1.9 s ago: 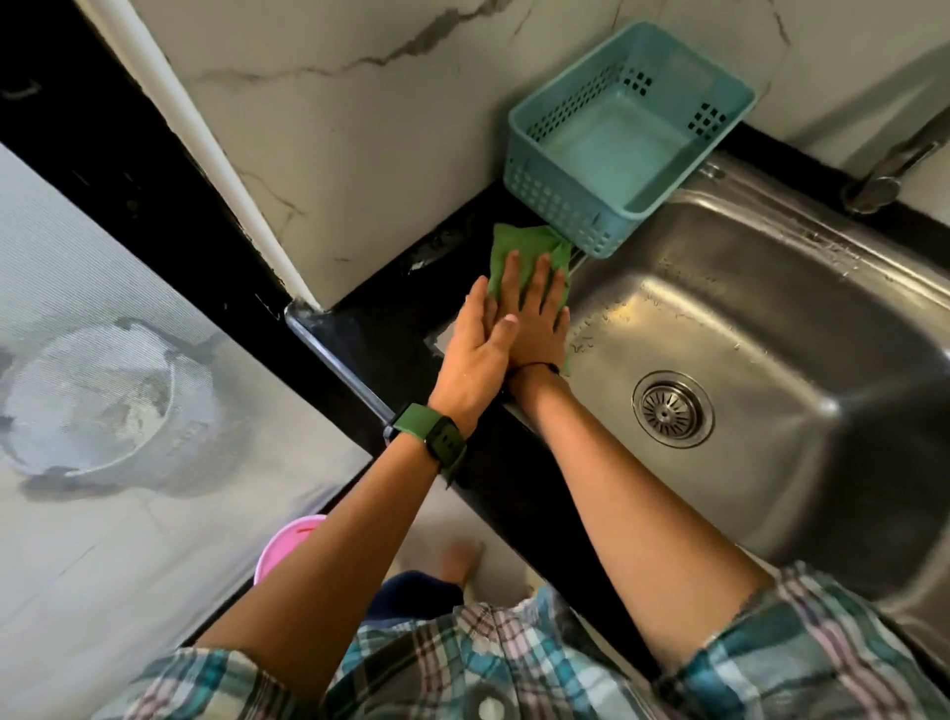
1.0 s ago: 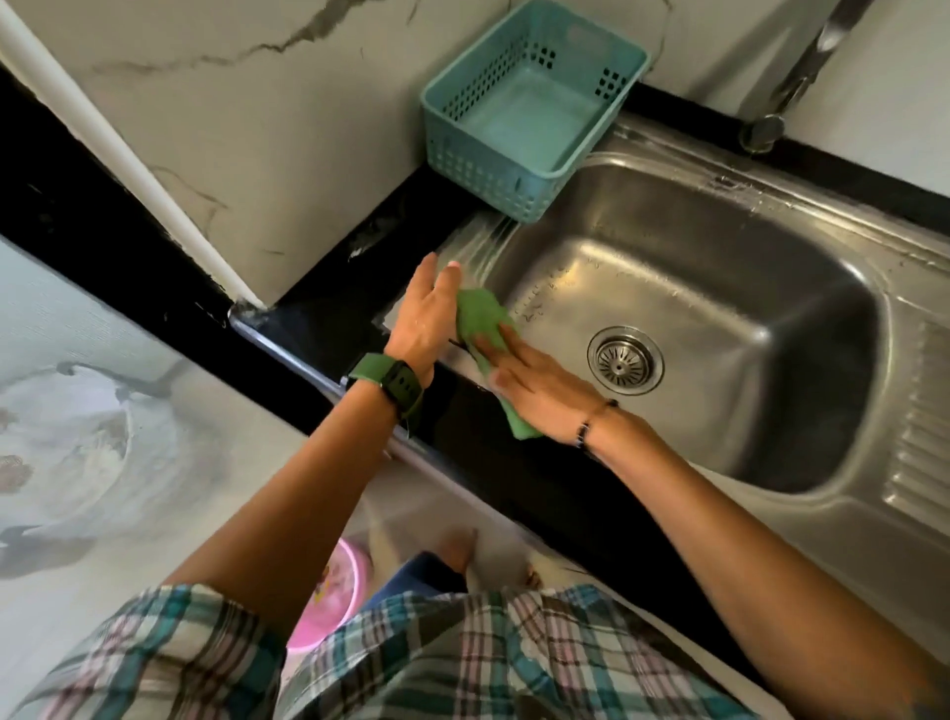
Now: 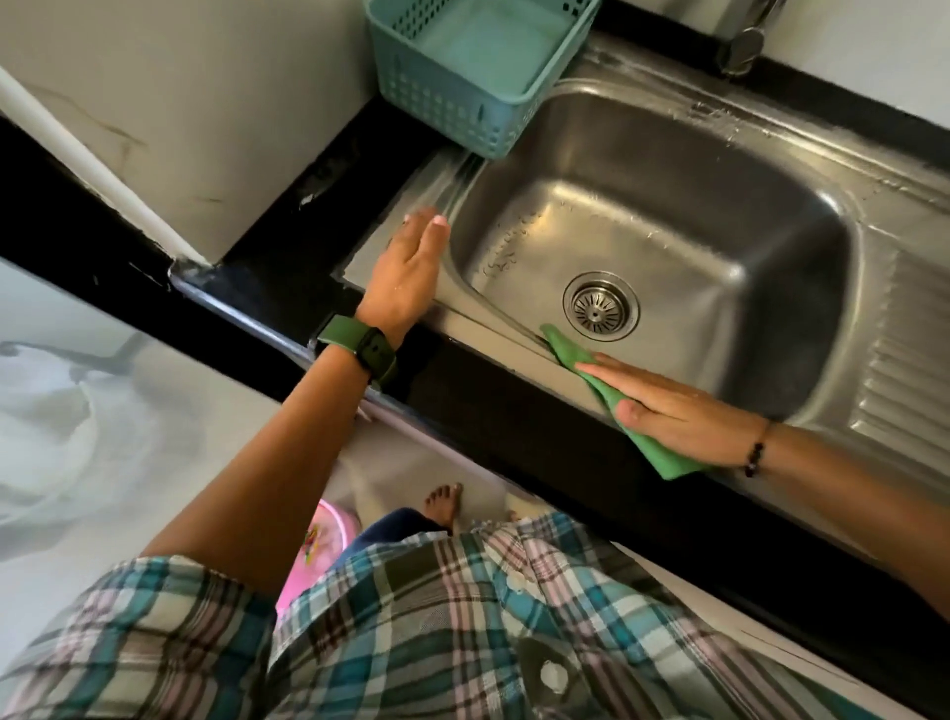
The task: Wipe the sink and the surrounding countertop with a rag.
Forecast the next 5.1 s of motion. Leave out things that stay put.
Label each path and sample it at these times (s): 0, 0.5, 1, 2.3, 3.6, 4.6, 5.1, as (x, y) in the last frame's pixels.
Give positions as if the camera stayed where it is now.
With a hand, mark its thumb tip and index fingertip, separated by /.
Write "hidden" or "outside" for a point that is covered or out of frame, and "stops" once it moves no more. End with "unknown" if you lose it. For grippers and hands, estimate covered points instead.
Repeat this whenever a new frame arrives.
green rag: (615, 401) (470, 309) (527, 367) (825, 424) outside outside outside
left hand: (440, 216)/(431, 206) (447, 217)/(449, 219) (583, 267)/(577, 282) (791, 410)/(764, 411) outside outside outside
right hand: (602, 405)/(571, 363) (454, 321)/(436, 279) (517, 355)/(508, 329) (800, 450)/(816, 401) outside outside outside

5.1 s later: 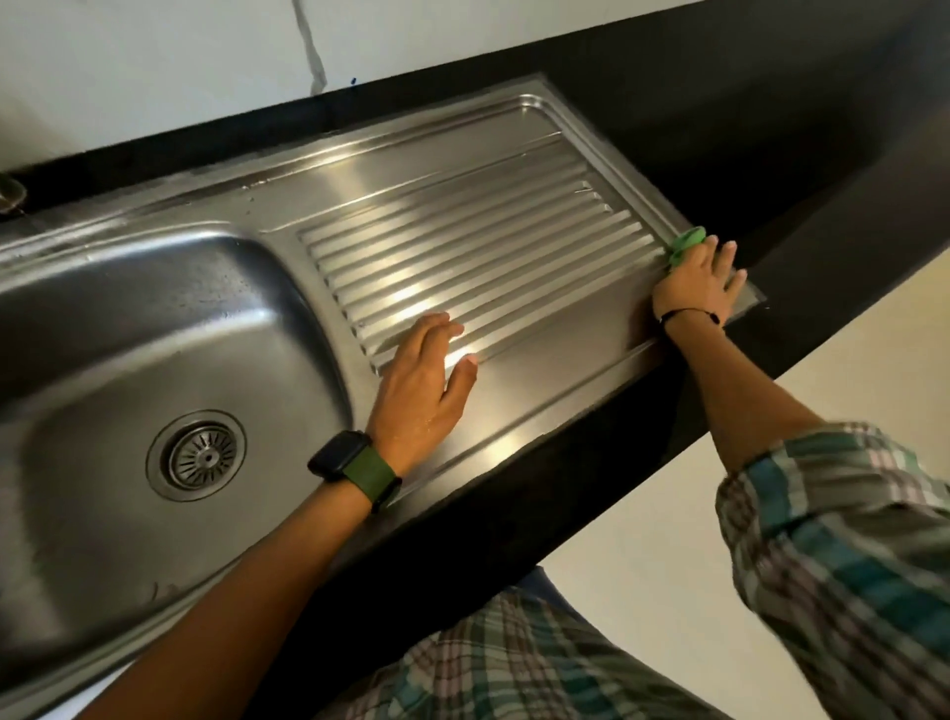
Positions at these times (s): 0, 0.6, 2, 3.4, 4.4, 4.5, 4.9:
green rag: (687, 248) (602, 278) (615, 210) (643, 248) (637, 266) (617, 272) (448, 329)
left hand: (468, 352)/(462, 320) (575, 309)/(554, 287) (590, 301)/(554, 261) (501, 310)/(462, 276) (413, 331)/(395, 315) (412, 328)/(398, 312) (347, 352)/(344, 330)
right hand: (688, 277)/(708, 241) (596, 310)/(613, 264) (626, 211)/(618, 184) (660, 263)/(642, 248) (656, 272)/(628, 259) (633, 277)/(607, 263) (417, 385)/(388, 393)

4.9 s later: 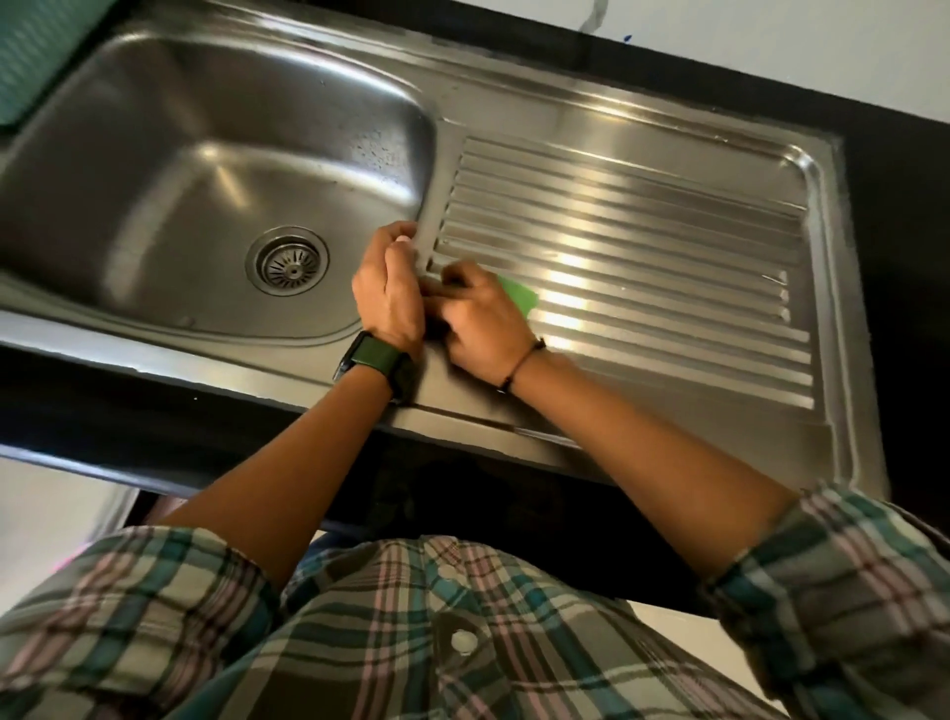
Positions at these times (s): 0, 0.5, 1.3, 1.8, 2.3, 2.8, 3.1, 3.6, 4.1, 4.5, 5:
green rag: (508, 298) (533, 333) (479, 213) (523, 256) (561, 287) (490, 275) (546, 304) (669, 329) (571, 299) (783, 349) (584, 273)
left hand: (402, 244)/(422, 231) (394, 241)/(415, 227) (407, 245)/(413, 218) (420, 243)/(428, 218) (406, 252)/(419, 222) (397, 256)/(410, 224) (426, 263)/(446, 232) (481, 279)/(500, 246) (506, 261)/(513, 245) (574, 265)/(571, 247) (525, 229)/(528, 214)
right hand: (441, 322)/(415, 311) (521, 358)/(511, 326) (424, 211)/(411, 179) (500, 277)/(474, 242) (553, 305)/(523, 282) (402, 289)/(387, 277) (539, 327)/(505, 301) (643, 350)/(618, 311) (556, 320)/(524, 280) (762, 362)/(748, 322) (511, 296)/(500, 247)

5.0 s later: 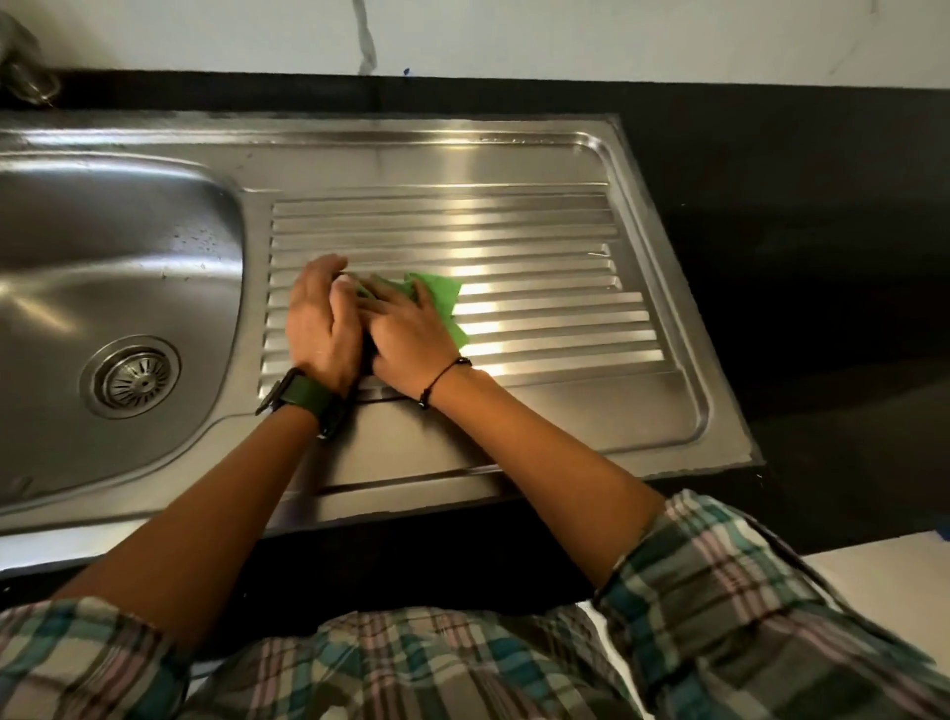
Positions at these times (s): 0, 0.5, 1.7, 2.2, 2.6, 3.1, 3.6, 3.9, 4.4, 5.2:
green rag: (425, 300) (614, 287) (358, 266) (598, 265) (355, 253) (451, 237) (586, 236) (364, 228) (303, 204) (471, 200)
left hand: (341, 280)/(347, 262) (343, 274)/(353, 266) (295, 270)/(296, 249) (277, 270)/(282, 247) (258, 266)/(246, 238) (327, 236)/(314, 210) (305, 218)/(289, 198) (284, 223)/(240, 199) (284, 226)/(246, 197) (317, 224)/(289, 196)
right hand: (360, 345)/(334, 300) (606, 307)/(582, 280) (320, 308)/(293, 276) (585, 273)/(572, 248) (291, 283)/(267, 248) (443, 257)/(413, 225) (563, 244)/(553, 218) (312, 262)/(284, 235) (266, 239)/(241, 209) (454, 205)/(444, 182)

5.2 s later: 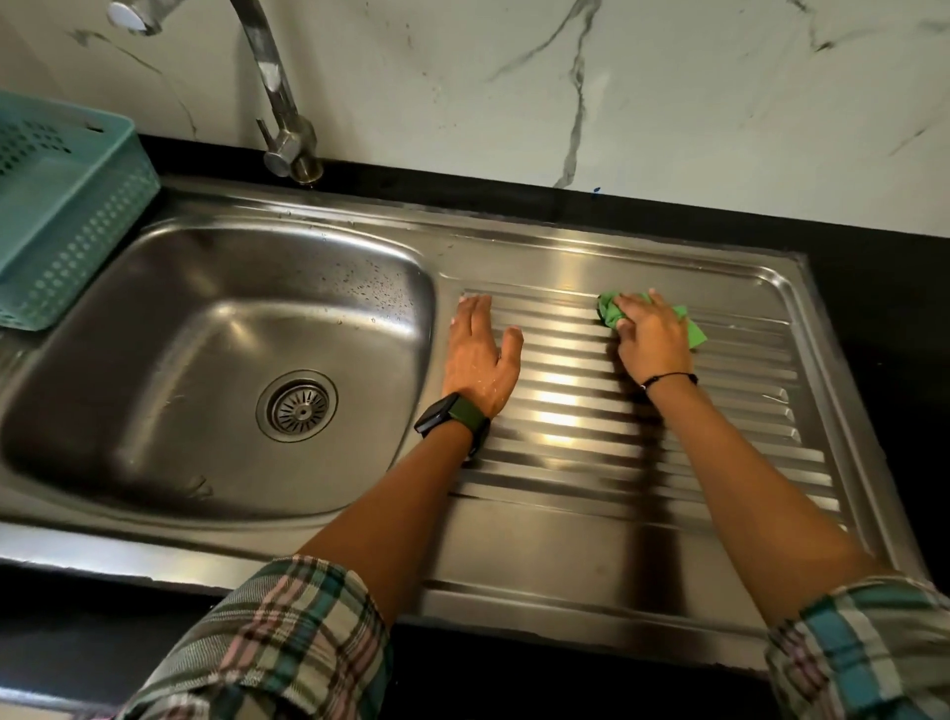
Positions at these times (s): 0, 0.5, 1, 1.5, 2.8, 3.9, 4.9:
green rag: (644, 318) (507, 298) (672, 327) (538, 309) (611, 320) (625, 304) (555, 273)
left hand: (510, 325)/(486, 293) (484, 306)/(453, 282) (522, 316)/(492, 283) (500, 308)/(485, 283) (581, 309)/(569, 287) (535, 270)/(524, 250) (534, 270)/(524, 252)
right hand: (627, 320)/(619, 296) (454, 325)/(441, 294) (660, 338)/(646, 306) (472, 319)/(463, 299) (551, 340)/(549, 299) (620, 321)/(599, 290) (519, 306)/(511, 266)

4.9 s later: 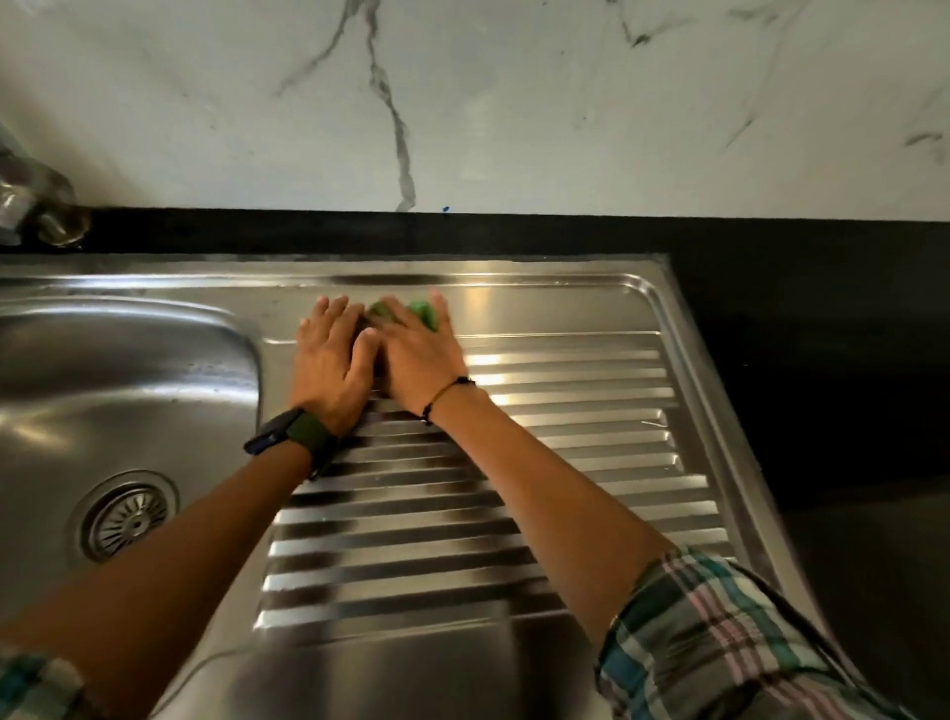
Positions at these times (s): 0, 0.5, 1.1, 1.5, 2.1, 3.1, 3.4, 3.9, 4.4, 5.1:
green rag: (408, 315) (671, 371) (655, 290) (641, 266) (624, 264) (570, 278) (625, 271) (503, 272) (559, 268) (629, 308)
left hand: (366, 329)/(362, 299) (488, 315)/(470, 273) (501, 320)/(478, 274) (500, 318)/(477, 272) (501, 320)/(478, 272) (487, 311)/(470, 278) (488, 311)/(471, 279) (481, 300)/(462, 260) stops
right hand: (372, 361)/(355, 314) (660, 393)/(661, 347) (635, 299)/(639, 259) (663, 262)/(678, 264) (635, 267)/(649, 249) (561, 285)/(541, 262) (637, 283)/(629, 260) (504, 285)/(494, 268) (576, 256)/(581, 226) (599, 309)/(623, 309)

